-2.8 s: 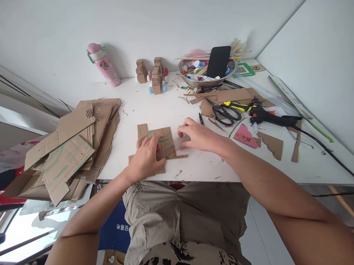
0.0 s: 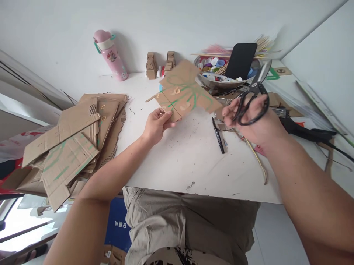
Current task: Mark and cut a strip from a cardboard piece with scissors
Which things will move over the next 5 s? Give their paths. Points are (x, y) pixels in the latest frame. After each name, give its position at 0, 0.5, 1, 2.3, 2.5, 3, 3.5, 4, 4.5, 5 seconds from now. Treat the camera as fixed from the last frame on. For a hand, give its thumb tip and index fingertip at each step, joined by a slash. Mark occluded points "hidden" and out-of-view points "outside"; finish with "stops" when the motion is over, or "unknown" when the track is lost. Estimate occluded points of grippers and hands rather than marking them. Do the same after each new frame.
cardboard piece with green markings: (184, 90) (181, 85) (197, 88) (188, 81) (187, 80) (195, 80) (198, 80) (195, 83) (199, 85) (198, 84)
black-handled scissors: (253, 96) (209, 137) (213, 138) (203, 139) (203, 140) (204, 140) (205, 140) (199, 142) (205, 142) (202, 141)
left hand: (175, 110)/(165, 113) (173, 109)/(165, 110) (189, 117)/(177, 113) (183, 106)/(178, 117) (185, 109)/(179, 121) (188, 112)/(181, 127) (191, 115)/(182, 130) (180, 105)/(181, 122) (184, 110)/(180, 132) (184, 110)/(180, 132)
right hand: (264, 96)/(231, 109) (213, 138)/(201, 146) (195, 148)/(196, 148) (186, 141)/(209, 151) (187, 142)/(210, 152) (189, 142)/(209, 150) (190, 140)/(206, 150) (185, 143)/(207, 151) (187, 143)/(202, 151) (186, 143)/(209, 151)

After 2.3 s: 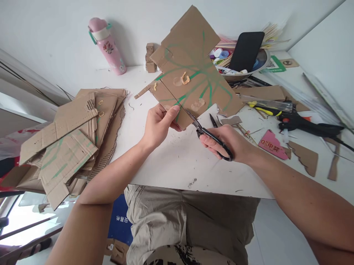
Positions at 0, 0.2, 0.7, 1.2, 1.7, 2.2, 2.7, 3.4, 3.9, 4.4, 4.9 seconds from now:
cardboard piece with green markings: (191, 72) (191, 71) (199, 70) (204, 69) (199, 73) (203, 76) (203, 74) (205, 79) (202, 87) (203, 82) (203, 82)
left hand: (185, 99)/(179, 112) (188, 102)/(181, 115) (192, 106)/(184, 122) (195, 108)/(185, 126) (183, 98)/(183, 117) (187, 103)/(182, 128) (188, 103)/(182, 128) (187, 105)/(179, 128) (188, 103)/(178, 131) (187, 105)/(178, 133) (188, 106)/(180, 134)
right hand: (189, 137)/(212, 147) (189, 138)/(213, 147) (192, 138)/(212, 146) (193, 136)/(209, 146) (188, 139)/(210, 146) (190, 139)/(205, 147) (188, 139)/(213, 147) (199, 135)/(207, 148) (199, 132)/(206, 149) (191, 139)/(205, 148) (198, 137)/(201, 152)

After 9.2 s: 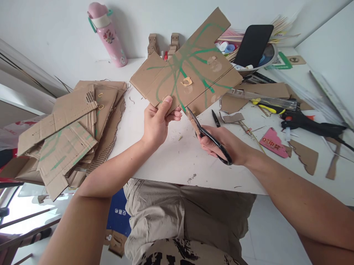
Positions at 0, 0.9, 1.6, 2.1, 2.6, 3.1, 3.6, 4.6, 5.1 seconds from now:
cardboard piece with green markings: (187, 70) (192, 68) (186, 71) (187, 68) (187, 66) (183, 62) (222, 61) (198, 109) (195, 108)
black-handled scissors: (206, 134) (208, 135) (212, 131) (212, 127) (211, 126) (258, 101) (274, 101) (257, 104) (244, 122)
left hand: (173, 91)/(169, 104) (183, 89)/(174, 110) (180, 95)/(170, 102) (173, 92)/(165, 95) (183, 100)/(180, 110) (173, 92)/(178, 108) (198, 118)/(198, 124) (194, 124)/(190, 123) (205, 121)/(197, 117)
right hand: (197, 137)/(205, 142) (194, 134)/(208, 140) (201, 135)/(212, 140) (208, 126)/(207, 135) (204, 124)/(199, 130) (234, 106)/(227, 116) (228, 106)/(225, 113) (218, 111)/(213, 121) (214, 115)/(226, 121)

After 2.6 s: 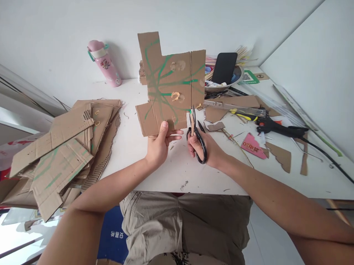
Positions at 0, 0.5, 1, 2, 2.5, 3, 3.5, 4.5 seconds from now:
cardboard piece with green markings: (170, 88) (167, 85) (195, 85) (183, 121) (180, 121) (170, 116) (166, 109) (171, 114)
black-handled scissors: (195, 135) (226, 114) (236, 113) (228, 116) (221, 130) (194, 134) (234, 110) (210, 134)
left hand: (170, 114)/(168, 123) (161, 108)/(167, 121) (181, 129)/(185, 134) (180, 134)/(178, 134) (188, 131)/(183, 129) (179, 127)/(172, 125) (177, 124)/(171, 116) (176, 125)/(176, 122)
right hand: (187, 134)/(187, 140) (206, 119)/(208, 126) (202, 119)/(205, 124) (197, 123)/(198, 131) (197, 126)/(208, 131) (185, 133)/(189, 133) (225, 118)/(208, 128) (197, 137)/(208, 140)

